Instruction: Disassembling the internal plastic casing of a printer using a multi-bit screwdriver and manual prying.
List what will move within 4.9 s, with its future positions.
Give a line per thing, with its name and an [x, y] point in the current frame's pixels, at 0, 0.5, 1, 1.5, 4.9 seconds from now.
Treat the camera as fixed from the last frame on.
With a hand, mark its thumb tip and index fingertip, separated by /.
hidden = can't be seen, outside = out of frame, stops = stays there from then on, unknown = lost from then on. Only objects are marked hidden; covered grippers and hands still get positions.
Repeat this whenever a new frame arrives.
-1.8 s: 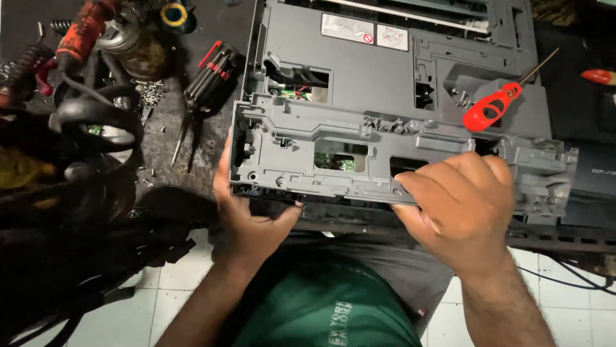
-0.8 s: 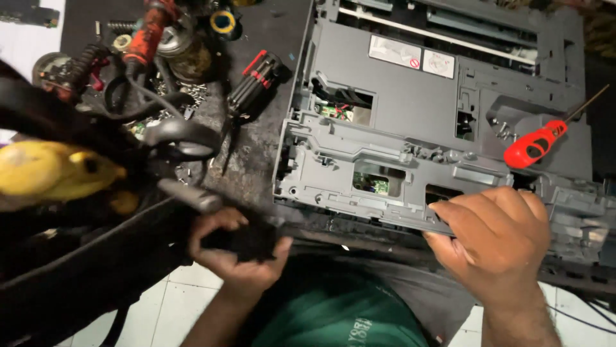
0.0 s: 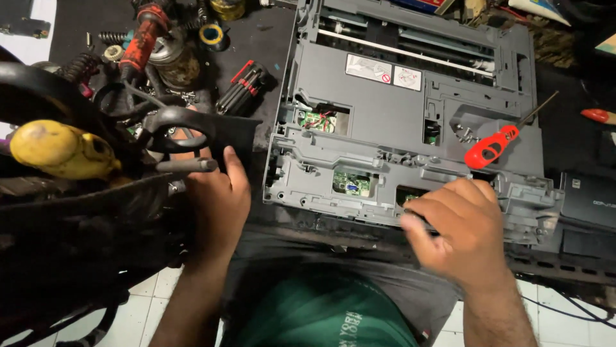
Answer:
grey plastic printer casing: [404, 125] [407, 126] [424, 126] [416, 124] [419, 116]
red-handled screwdriver: [501, 141] [501, 141] [501, 141] [501, 141] outside
black plastic corner cover: [229, 140] [238, 127] stops
left hand: [227, 148]/[197, 125] [234, 186]/[235, 177] [292, 203]/[284, 213] [313, 191]/[284, 134] [513, 295]/[515, 244]
right hand: [405, 208]/[409, 211] [401, 218]/[417, 212] [397, 221]/[429, 219] [428, 231]/[457, 231] outside

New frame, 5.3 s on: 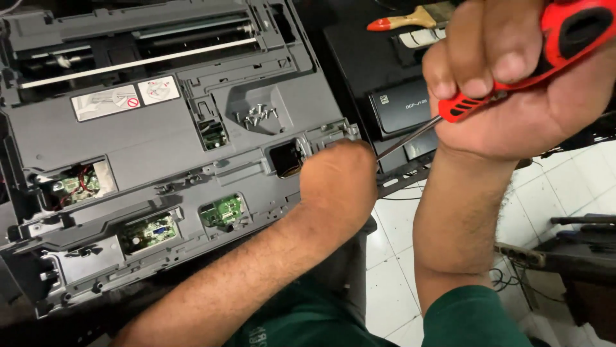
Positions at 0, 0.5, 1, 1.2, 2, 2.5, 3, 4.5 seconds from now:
grey plastic printer casing: [168, 140] [168, 145] [168, 142] [168, 142] [161, 149] [164, 162] [170, 153] [156, 180]
red-handled screwdriver: [501, 87] [529, 98] [447, 95] [388, 142] [370, 191] [369, 205] [360, 237] [307, 238]
left hand: [344, 183]/[357, 178] [344, 176]/[353, 165] [251, 114]/[260, 111] [237, 125]/[201, 109] [74, 289]/[20, 241] [94, 291]/[32, 254] [93, 303]/[19, 270] [84, 320]/[18, 275]
right hand: [599, 37]/[512, 70] [604, 77]/[572, 76] [493, 25]/[473, 17] [390, 98]/[379, 82] [354, 152]/[359, 175] [361, 153]/[348, 147] [356, 217]/[348, 214] [281, 228]/[314, 246]

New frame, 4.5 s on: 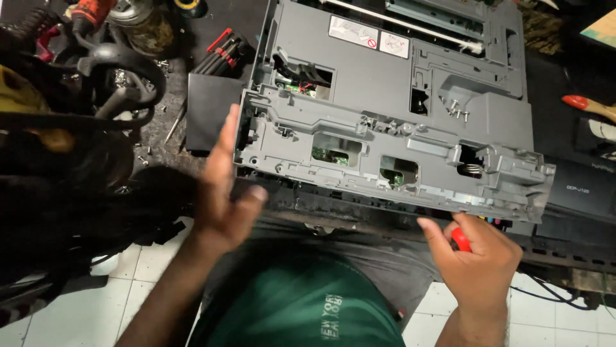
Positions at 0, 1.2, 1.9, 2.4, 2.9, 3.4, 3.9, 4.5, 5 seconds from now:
grey plastic printer casing: [390, 101] [371, 97] [405, 93] [406, 88] [401, 94] [407, 88] [400, 91] [395, 94] [407, 95]
left hand: [260, 183]/[230, 115] [222, 176]/[216, 160] [266, 172]/[238, 104] [252, 170]/[246, 101] [251, 176]/[244, 109] [253, 158]/[243, 98] [272, 154]/[247, 104] [232, 171]/[241, 149] [229, 169]/[230, 108]
right hand: [423, 217]/[458, 251] [513, 130]/[529, 99] [499, 210]/[505, 186] [516, 209]/[579, 182] [484, 209]/[569, 184] [507, 210]/[598, 173] [489, 202]/[529, 186] [526, 233]/[549, 185] [538, 240]/[555, 208]

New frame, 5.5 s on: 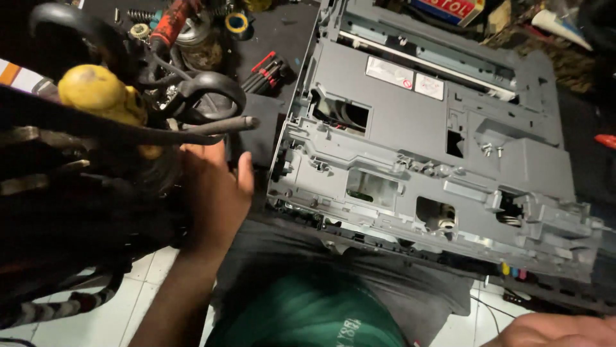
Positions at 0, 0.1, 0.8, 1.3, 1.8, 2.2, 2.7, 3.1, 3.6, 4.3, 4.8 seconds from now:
black plastic corner cover: [254, 137] [254, 137] [263, 119] [240, 133] [254, 250] [301, 259] [297, 256] [289, 244] [278, 236] [279, 224] [289, 212]
left hand: [246, 155]/[220, 129] [259, 153]/[223, 132] [284, 131]/[246, 80] [240, 146]/[226, 114] [240, 281]/[242, 298] [277, 282]/[277, 295] [325, 305]/[272, 240] [275, 252]/[261, 252] [295, 254]/[248, 244] [315, 242]/[240, 212] [321, 229]/[258, 181]
right hand: [499, 252]/[526, 252] [507, 302]/[540, 286] [474, 286]/[495, 268] [472, 301]/[486, 283] [401, 311]/[408, 304] [321, 269]/[324, 257] [315, 265]/[314, 258] [360, 262]/[368, 261] [407, 237]/[402, 229] [420, 235]/[408, 228] [422, 237]/[406, 232]

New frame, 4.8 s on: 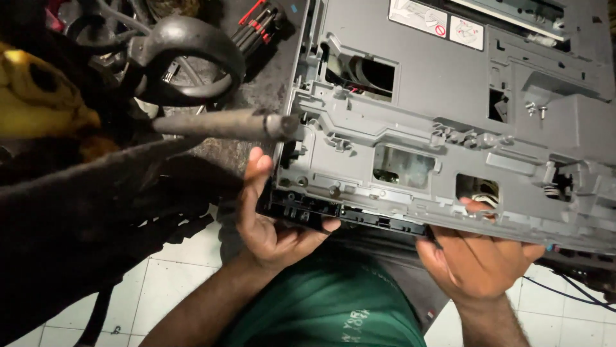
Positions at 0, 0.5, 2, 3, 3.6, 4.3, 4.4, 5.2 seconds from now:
grey plastic printer casing: [460, 101] [460, 101] [454, 110] [466, 108] [480, 90] [473, 77] [473, 76] [515, 85]
black plastic corner cover: [296, 212] [301, 210] [301, 208] [318, 211] hidden hidden hidden hidden
left hand: [333, 226]/[256, 178] [337, 225]/[251, 184] [289, 219]/[269, 120] [291, 174]/[293, 102] [300, 160]/[281, 88] [301, 174]/[280, 95] [300, 175]/[279, 95] [309, 158]/[299, 89]
right hand: [446, 225]/[428, 221] [448, 226]/[434, 220] [409, 239]/[424, 221] outside/[609, 285] outside [613, 245]/outside [610, 245]/outside outside

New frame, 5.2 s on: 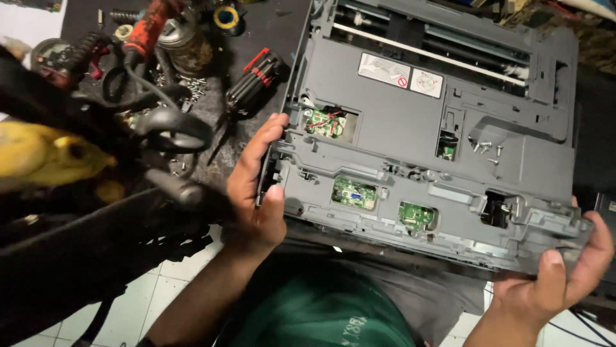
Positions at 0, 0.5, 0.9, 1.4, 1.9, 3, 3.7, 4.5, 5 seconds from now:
grey plastic printer casing: [424, 140] [421, 133] [421, 130] [429, 115] [444, 108] [441, 121] [441, 147] [437, 148] [437, 150]
black plastic corner cover: hidden hidden [290, 221] [289, 206] [296, 194] [292, 201] [293, 198] [294, 207] [293, 207]
left hand: [275, 184]/[278, 130] [294, 221]/[260, 139] [312, 213]/[261, 166] [310, 203]/[256, 159] [308, 199]/[272, 185] [317, 208]/[275, 180] [306, 211]/[261, 182] [322, 226]/[266, 157] [308, 215]/[271, 154]
right hand: [548, 256]/[590, 218] [507, 264]/[596, 216] [392, 244]/[410, 214] [396, 226]/[422, 211] [423, 209]/[440, 197] [426, 228]/[394, 237] [462, 232]/[397, 232] [457, 235]/[400, 244] [455, 235]/[401, 248]

